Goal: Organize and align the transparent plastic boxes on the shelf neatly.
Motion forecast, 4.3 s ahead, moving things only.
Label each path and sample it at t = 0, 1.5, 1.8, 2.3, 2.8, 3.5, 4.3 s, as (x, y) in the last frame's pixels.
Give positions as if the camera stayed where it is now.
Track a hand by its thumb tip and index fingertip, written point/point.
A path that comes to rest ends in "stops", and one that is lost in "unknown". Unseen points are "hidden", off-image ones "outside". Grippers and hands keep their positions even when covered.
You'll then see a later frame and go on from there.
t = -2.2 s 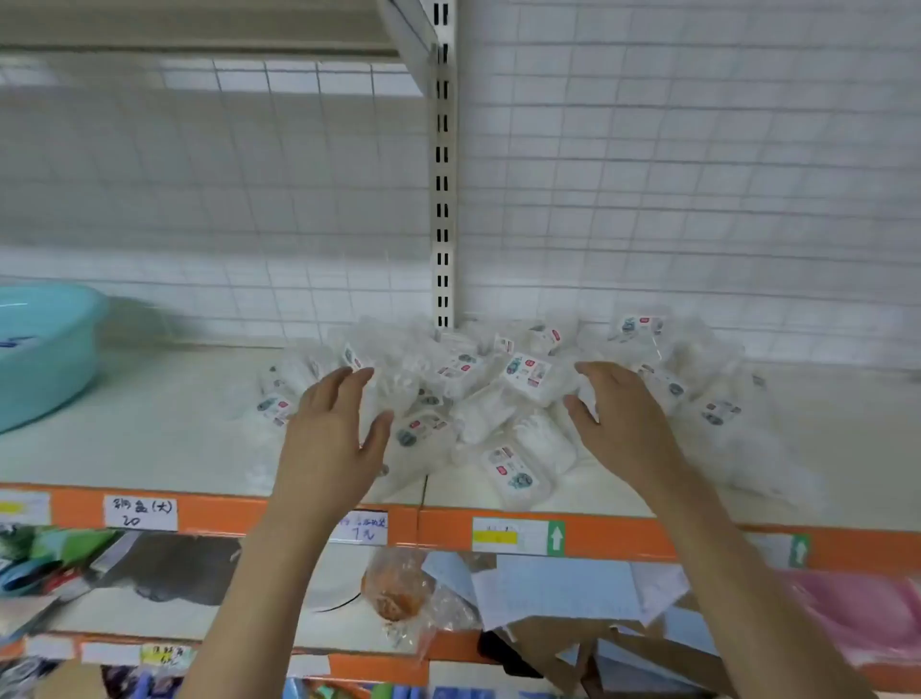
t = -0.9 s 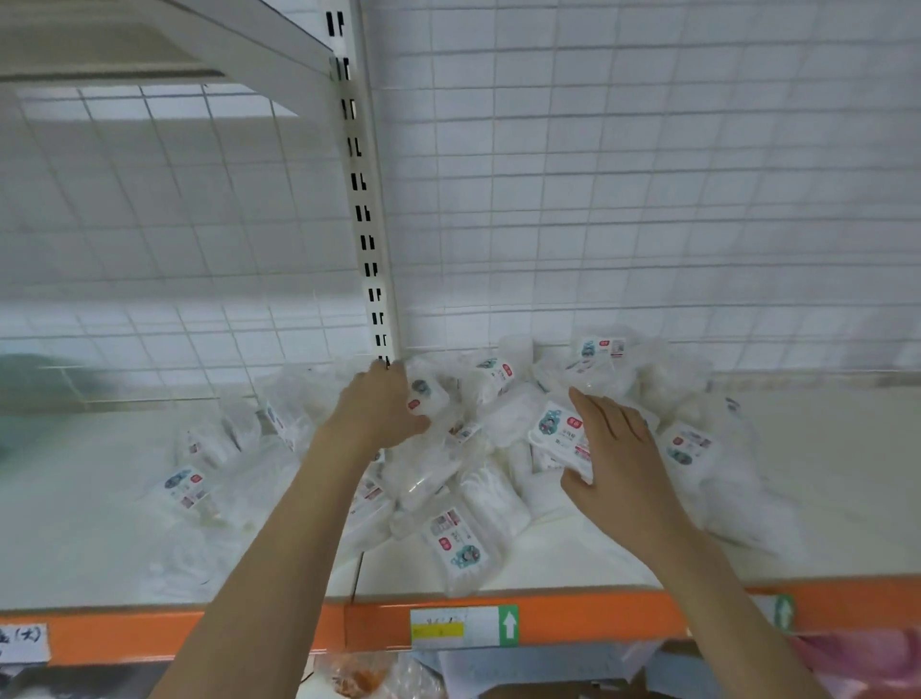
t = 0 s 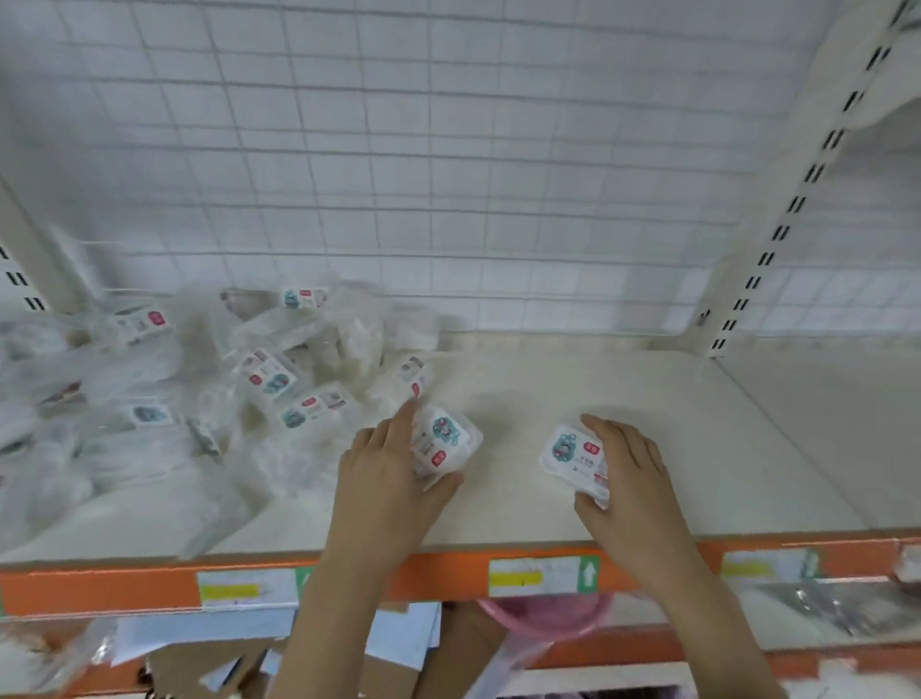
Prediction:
clear rectangular floss box: (443, 441) (810, 390) (809, 367) (789, 359) (769, 345) (759, 346) (759, 346)
clear rectangular floss box: (578, 458) (913, 407) (914, 382) (848, 358) (807, 342) stops
left hand: (458, 477)/(412, 395) (828, 432)/(802, 340) (856, 382)/(775, 332) (823, 377)/(811, 346) (810, 374)/(780, 336) (525, 534)/(496, 507) (193, 431)/(180, 414)
right hand: (584, 499)/(579, 419) outside/(917, 372) outside/(918, 347) (868, 371)/(845, 324) (825, 356)/(795, 334) (618, 471)/(601, 438) (302, 452)/(296, 370)

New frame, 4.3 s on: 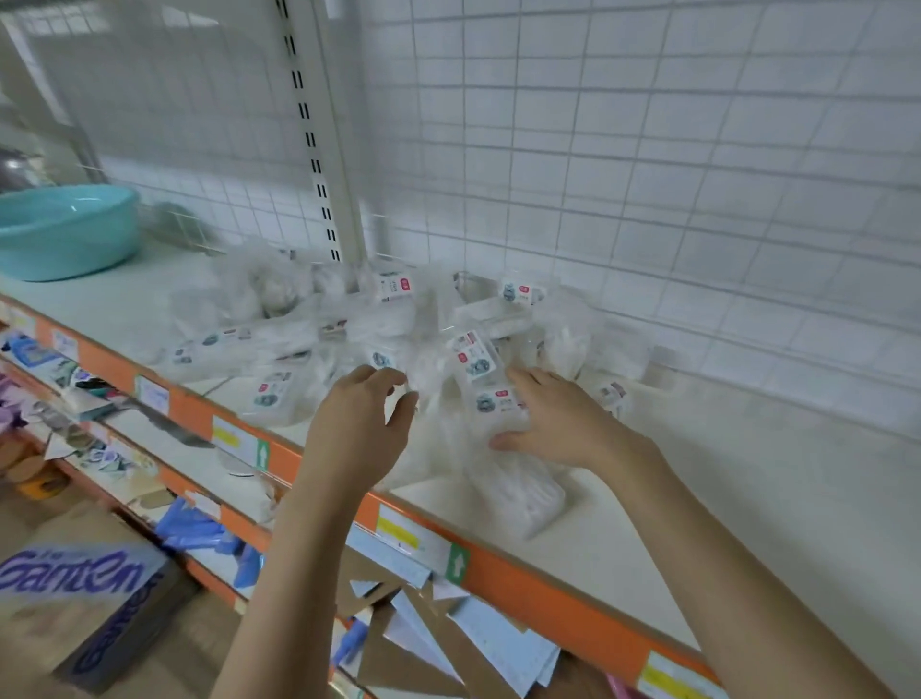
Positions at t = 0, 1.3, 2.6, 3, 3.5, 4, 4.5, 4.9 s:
clear rectangular floss box: (473, 356) (617, 393) outside outside outside outside stops
clear rectangular floss box: (499, 406) (735, 458) outside outside outside outside stops
left hand: (409, 386)/(404, 369) (642, 425)/(643, 323) outside outside outside outside (629, 583)/(611, 539) (465, 457)/(459, 429)
right hand: (483, 437)/(498, 360) (689, 483)/(756, 425) outside outside outside outside (799, 618)/(787, 549) (575, 452)/(576, 406)

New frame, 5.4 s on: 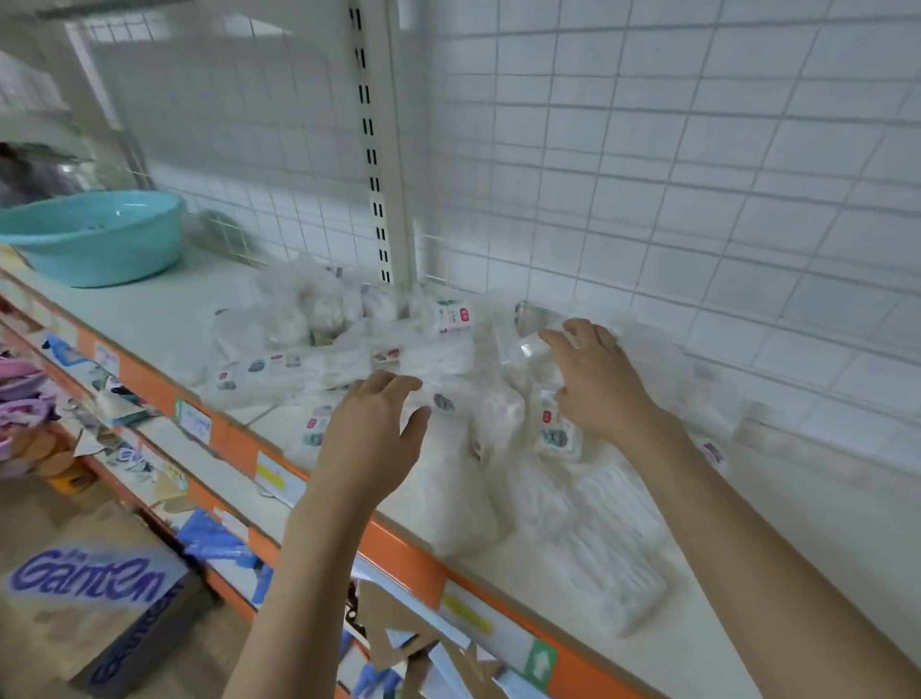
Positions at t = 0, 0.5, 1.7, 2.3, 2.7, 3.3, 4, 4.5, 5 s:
clear rectangular floss box: (439, 353) (439, 353) (536, 361) (545, 340) (749, 445) outside outside outside outside
clear rectangular floss box: (544, 353) (561, 364) (622, 407) (649, 415) (893, 541) outside outside outside outside
left hand: (423, 403)/(416, 377) (452, 339)/(438, 300) (549, 318)/(545, 322) (563, 302)/(543, 310) (788, 477)/(728, 388) outside outside outside outside
right hand: (565, 384)/(544, 326) (560, 369)/(557, 340) (620, 437)/(611, 391) (608, 415)/(657, 384) (844, 559)/outside outside outside outside outside

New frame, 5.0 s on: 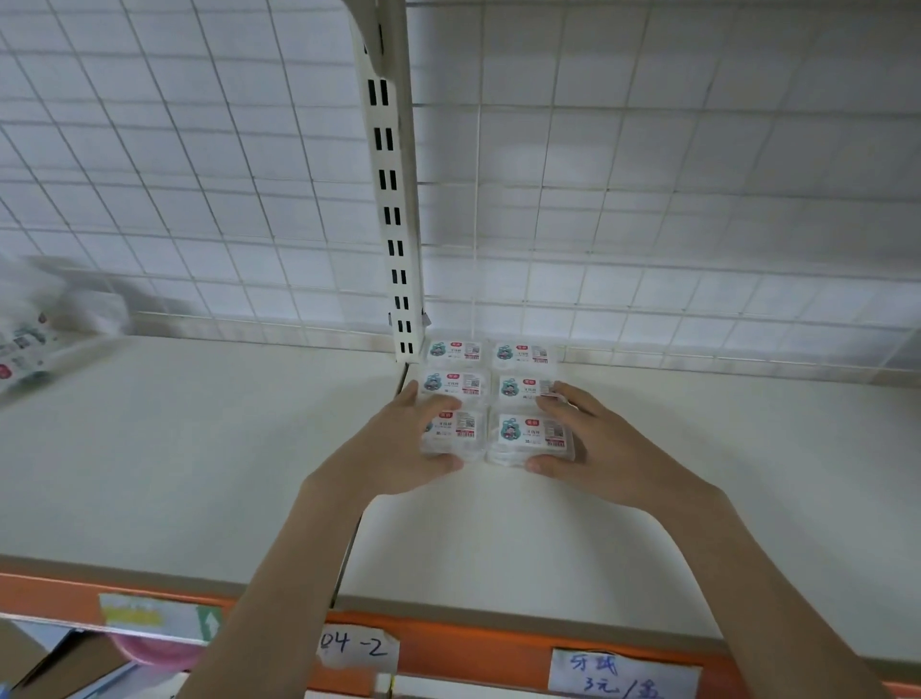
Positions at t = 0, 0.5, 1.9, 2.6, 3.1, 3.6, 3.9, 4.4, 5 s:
clear rectangular floss box: outside outside outside outside outside (133, 457) (180, 438) (293, 431) (430, 494)
clear rectangular floss box: outside outside outside outside (5, 458) (227, 479) (272, 454) (382, 460) (555, 516)
left hand: (462, 459)/(461, 400) (445, 461)/(438, 365) outside outside outside (60, 471)/(62, 398) (133, 445)/(130, 368) (271, 467)/(249, 361) (451, 517)/(444, 436)
right hand: (524, 460)/(531, 388) (484, 444)/(486, 386) outside outside outside/(3, 417) (177, 506)/(218, 464) (246, 471)/(254, 401) (342, 488)/(401, 404) (512, 553)/(554, 451)

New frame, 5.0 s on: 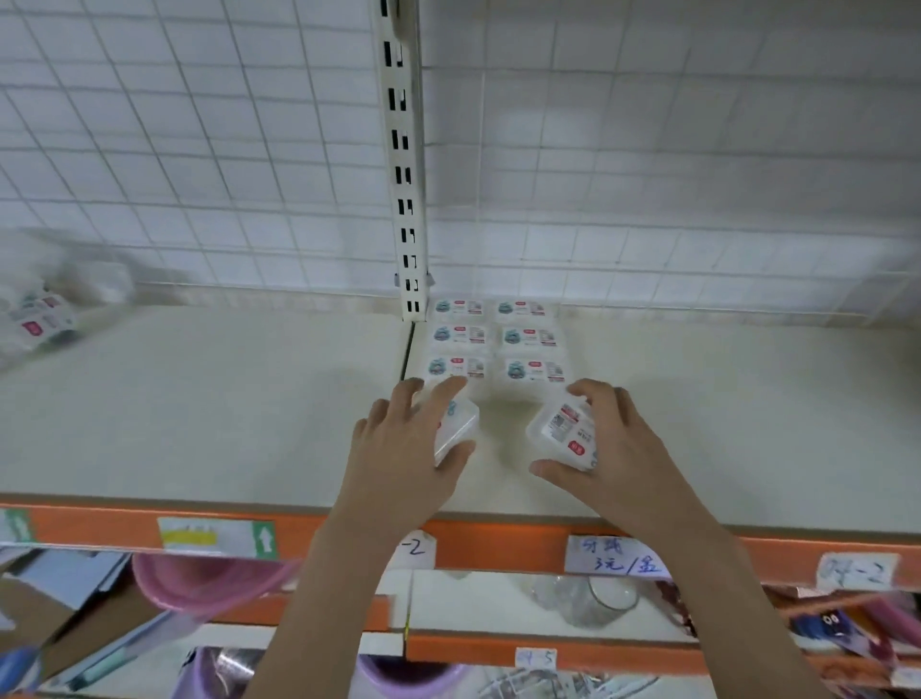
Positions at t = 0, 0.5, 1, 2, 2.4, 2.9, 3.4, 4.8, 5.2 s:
clear rectangular floss box: (566, 431) (577, 436) (560, 441) (537, 417) stops
clear round floss jar: hidden hidden hidden hidden hidden hidden hidden outside (24, 335)
clear round floss jar: (36, 323) (36, 323) (36, 323) (36, 323) (36, 323) (36, 323) (36, 323) (5, 316) (157, 347)
left hand: (476, 437)/(467, 367) (431, 468)/(421, 404) (482, 446)/(468, 410) (495, 444)/(462, 401) (492, 437)/(460, 374) (457, 442)/(429, 347) outside/(11, 362) outside (26, 347)/(37, 278)
right hand: (530, 464)/(563, 377) (545, 476)/(564, 394) (596, 460)/(557, 410) (513, 441)/(522, 389) (512, 443)/(522, 393) (479, 431)/(473, 357) (101, 395)/(122, 356) outside (97, 360)/(124, 299)

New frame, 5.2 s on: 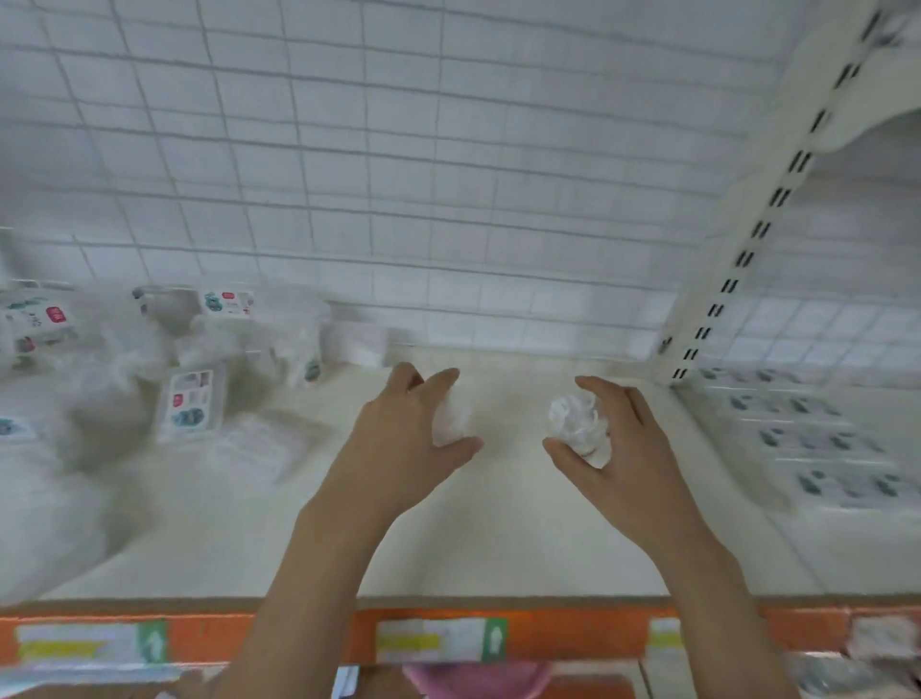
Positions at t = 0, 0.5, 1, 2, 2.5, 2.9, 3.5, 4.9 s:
clear round floss jar: (450, 415) (788, 429) outside outside outside outside hidden hidden
clear round floss jar: (580, 427) (884, 447) outside outside outside outside hidden hidden
left hand: (486, 431)/(463, 354) (830, 432)/(768, 374) outside outside outside outside (774, 570)/(725, 538) (59, 418)/(62, 387)
right hand: (547, 443)/(570, 379) (870, 455)/(873, 395) outside outside outside outside (853, 515)/(819, 466) (230, 459)/(293, 396)

